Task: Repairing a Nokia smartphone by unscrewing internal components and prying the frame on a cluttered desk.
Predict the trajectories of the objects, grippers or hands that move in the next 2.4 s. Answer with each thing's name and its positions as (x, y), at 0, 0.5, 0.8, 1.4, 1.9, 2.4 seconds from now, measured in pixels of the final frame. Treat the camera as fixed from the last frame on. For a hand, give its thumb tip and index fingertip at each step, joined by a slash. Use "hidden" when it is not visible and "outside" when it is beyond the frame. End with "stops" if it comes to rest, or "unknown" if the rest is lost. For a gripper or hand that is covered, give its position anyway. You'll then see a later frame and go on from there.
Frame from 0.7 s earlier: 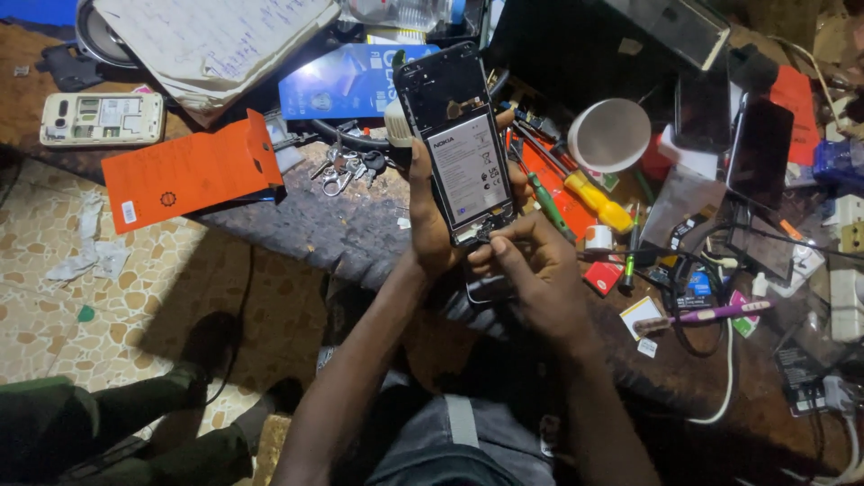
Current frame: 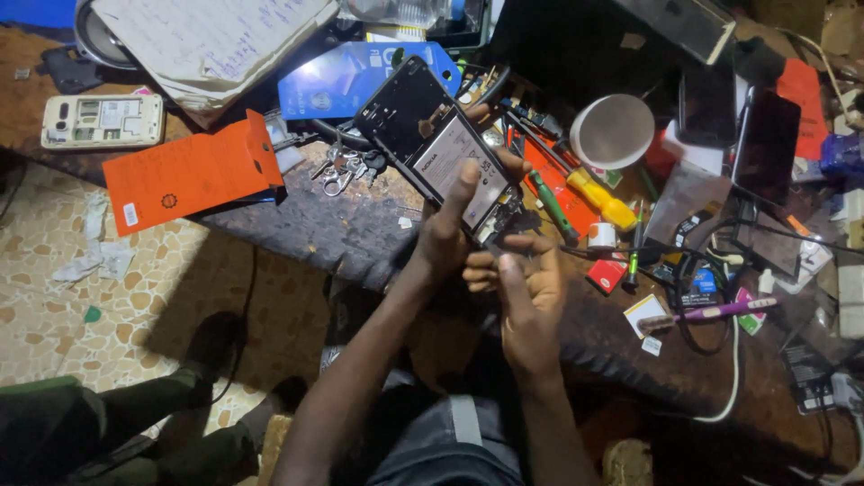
opened black Nokia smartphone: (441, 149) (442, 154) (444, 155) (445, 160) (446, 167) (443, 169)
thin metal prying tool: (494, 251) (508, 243) (508, 236) (509, 229) (513, 223) (512, 217)
left hand: (462, 165)/(513, 152) (496, 191)/(490, 189) (508, 181)/(494, 180) (519, 174)/(491, 124) (521, 156)/(516, 153) (511, 172)/(482, 125)
right hand: (506, 257)/(511, 241) (515, 251)/(508, 252) (515, 240)/(501, 243) (513, 240)/(507, 244) (513, 235)/(511, 242) (520, 226)/(514, 237)

